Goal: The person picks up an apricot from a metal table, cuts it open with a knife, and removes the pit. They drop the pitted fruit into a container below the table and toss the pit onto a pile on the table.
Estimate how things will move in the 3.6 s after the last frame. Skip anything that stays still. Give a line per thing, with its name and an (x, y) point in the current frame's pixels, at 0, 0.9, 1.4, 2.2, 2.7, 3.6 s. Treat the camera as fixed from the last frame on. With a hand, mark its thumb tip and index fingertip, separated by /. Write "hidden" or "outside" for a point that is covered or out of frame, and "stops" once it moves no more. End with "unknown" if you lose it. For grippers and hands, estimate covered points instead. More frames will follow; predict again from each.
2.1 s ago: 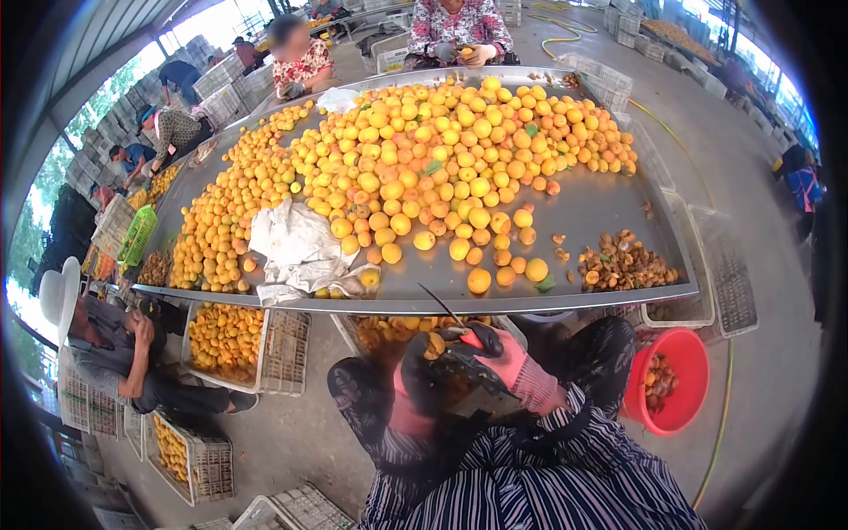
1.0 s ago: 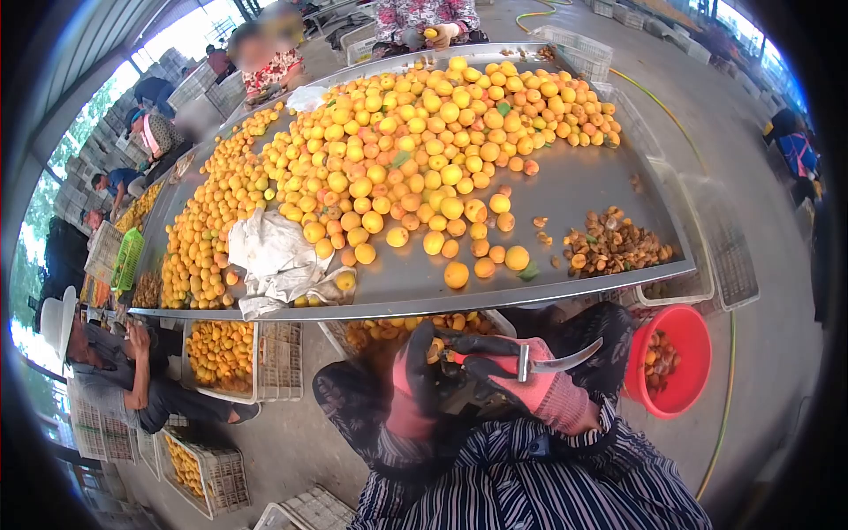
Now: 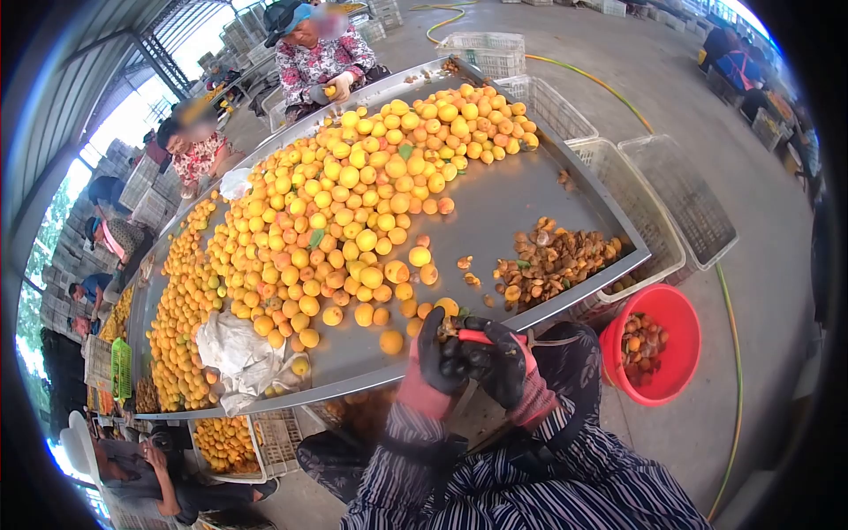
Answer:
red-handled pitting knife: (497, 341) (404, 252) (409, 321) (391, 448) stops
yellow-orange apricot: (419, 256) (409, 311) (401, 353) (370, 419) (372, 426) (345, 422)
left hand: (456, 335)/(453, 316) (406, 411)/(387, 405) (361, 368)/(381, 346) (325, 440)/(345, 407) (342, 443)/(357, 416) (319, 437)/(328, 412)
right hand: (496, 328)/(472, 327) (413, 259)/(418, 241) (412, 356)/(400, 316) (404, 464)/(394, 446) stops

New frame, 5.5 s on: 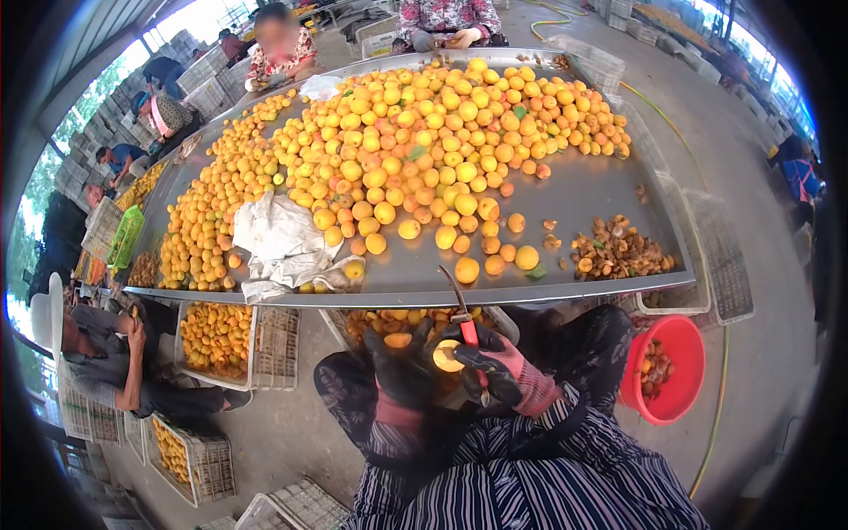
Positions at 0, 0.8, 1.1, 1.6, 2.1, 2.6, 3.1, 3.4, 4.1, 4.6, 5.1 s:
red-handled pitting knife: (466, 325) (507, 358) (500, 380) (544, 337) (579, 312) (631, 272) (624, 282) (615, 262) (538, 260) (524, 243) (540, 246)
yellow-orange apricot: (448, 355) (435, 362) (439, 353) (468, 351) (545, 261) (577, 260) (557, 239) (558, 248) (495, 300) hidden hidden
yellow apricot: (527, 257) (527, 257) (527, 257) (527, 257) (527, 257) (527, 257) (527, 257) (527, 257) (527, 257) (519, 258) (500, 318)
left hand: (391, 336)/(419, 316) (412, 333)/(458, 333) (438, 340)/(429, 321) (483, 362)/(472, 309) (542, 231)/(546, 244) (587, 279)/(596, 237) (555, 208)/(564, 228) (562, 215)/(561, 236) (505, 285)/(513, 291) (480, 317)/(477, 310) (500, 313)/(509, 298)
right hand: (466, 352)/(450, 341) (479, 364)/(479, 328) (475, 396)/(468, 350) (516, 359)/(505, 339) (564, 312)/(566, 275) (609, 273)/(601, 252) (601, 282)/(602, 249) (601, 256)/(608, 232) (537, 271)/(540, 245) (529, 261)/(532, 233) (542, 262)/(545, 252)

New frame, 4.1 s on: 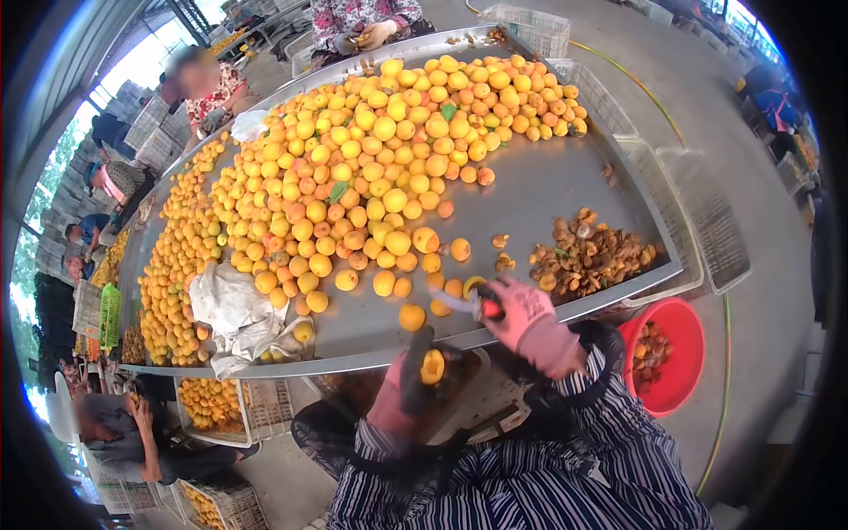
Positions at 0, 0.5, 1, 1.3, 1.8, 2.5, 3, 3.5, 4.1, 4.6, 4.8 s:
red-handled pitting knife: (480, 307) (466, 280) (485, 281) (475, 288) (498, 315) (547, 375) (467, 425) (440, 439) (428, 438) (416, 440) (413, 443)
yellow apricot: (474, 286) (465, 295) (442, 384) (439, 390) (451, 382) (462, 397) (391, 407) (383, 413) (379, 419) (369, 421) (361, 424)
left hand: (439, 352)/(453, 350) (427, 376)/(425, 364) (433, 390)/(447, 363) (431, 396)/(444, 370) (434, 378)/(462, 359) (471, 420)/(458, 377) (369, 416)/(396, 382) (356, 438)/(388, 385) (357, 435)/(374, 394) (329, 430)/(360, 394) (327, 441)/(364, 401)
right hand: (480, 321)/(481, 288) (475, 300)/(475, 266) (489, 301)/(493, 285) (488, 291)/(488, 276) (700, 319)/(711, 309) (558, 405)/(560, 368) (479, 448)/(462, 424) (454, 462)/(437, 438) (447, 459)/(430, 438) (431, 459)/(428, 439) (435, 464)/(418, 440)

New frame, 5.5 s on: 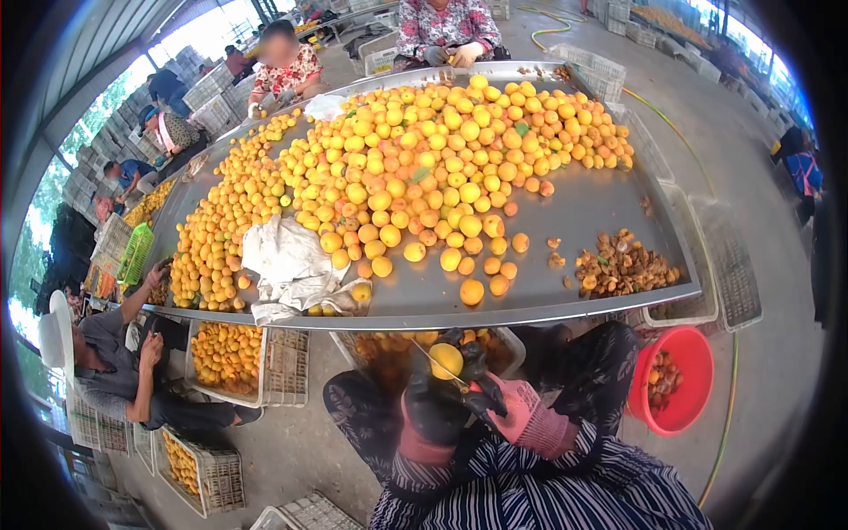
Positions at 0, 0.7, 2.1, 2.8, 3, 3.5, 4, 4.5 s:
red-handled pitting knife: (468, 386) (462, 377) (479, 331) (472, 354) (450, 376) (458, 346) (462, 333) (509, 394)
yellow apricot: (444, 360) (439, 358) hidden hidden hidden (465, 392) (442, 402) (422, 397)
left hand: (418, 363)/(454, 336) (416, 353)/(442, 334) (436, 356)/(453, 356) (503, 417)/(498, 395) (514, 450)/(522, 433) (403, 364)/(401, 355) (448, 396)/(446, 373) (424, 387)/(433, 367)
right hand: (487, 408)/(475, 380) (475, 401)/(474, 371) (472, 367)/(479, 334) (482, 392)/(468, 372) (478, 408)/(466, 383) (459, 388)/(448, 364) (467, 357)/(471, 316) (467, 408)/(456, 366)

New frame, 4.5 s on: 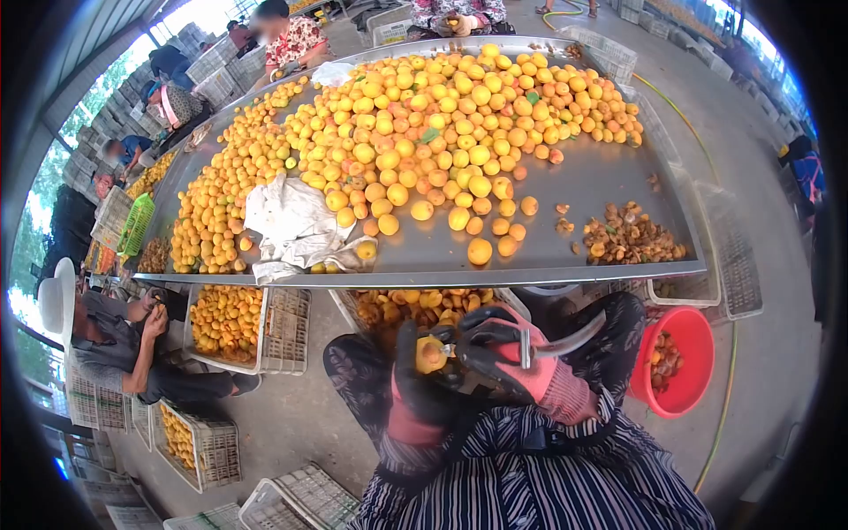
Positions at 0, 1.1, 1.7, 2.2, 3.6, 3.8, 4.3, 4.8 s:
red-handled pitting knife: (522, 348) (542, 348) (557, 299) (585, 235) (520, 288) (506, 300) (513, 336) (487, 364)
yellow apricot: (429, 354) (450, 361) (496, 253) (491, 272) hidden hidden hidden hidden
small reddish apricot: (517, 232) (517, 232) (517, 232) (517, 232) (498, 332) (488, 336) (454, 332) (452, 337)
left hand: (432, 341)/(441, 323) (471, 362)/(462, 329) (491, 232)/(504, 233) (495, 251)/(494, 243) (503, 338)/(501, 307) (498, 341)/(494, 315) (446, 335)/(453, 309) (450, 341)/(447, 310)
right hand: (478, 363)/(467, 318) (501, 364)/(488, 345) (526, 310)/(524, 255) (576, 239)/(578, 212) (510, 311)/(503, 296) (496, 320)/(512, 298) (526, 359)/(514, 333) (502, 384)/(487, 358)

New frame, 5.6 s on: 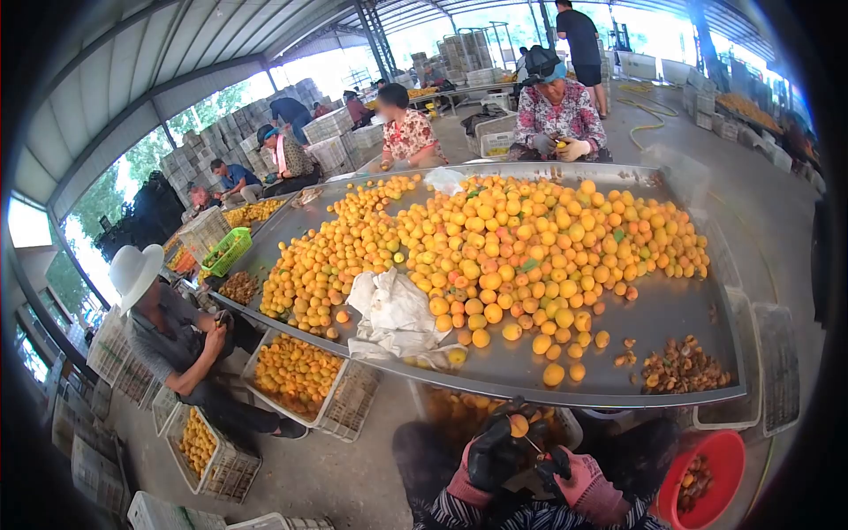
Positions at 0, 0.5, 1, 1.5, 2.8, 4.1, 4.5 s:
red-handled pitting knife: (543, 454) (539, 455) (537, 454) (528, 457) (554, 408) (625, 424) (651, 413)
small reddish apricot: (518, 425) (508, 418) (519, 426) (503, 431) (503, 440) (563, 414) (613, 376)
left hand: (515, 431)/(525, 413) (491, 414)/(514, 400) (503, 418)/(525, 412) (496, 424)/(509, 428) (496, 432)/(517, 428) (579, 422)/(583, 390) (629, 361)/(629, 365)
right hand: (549, 479)/(550, 448) (548, 473)/(550, 449) (544, 475)/(547, 449) (529, 467)/(516, 462) (549, 426)/(561, 402) (617, 418)/(602, 410) (633, 407)/(645, 382)

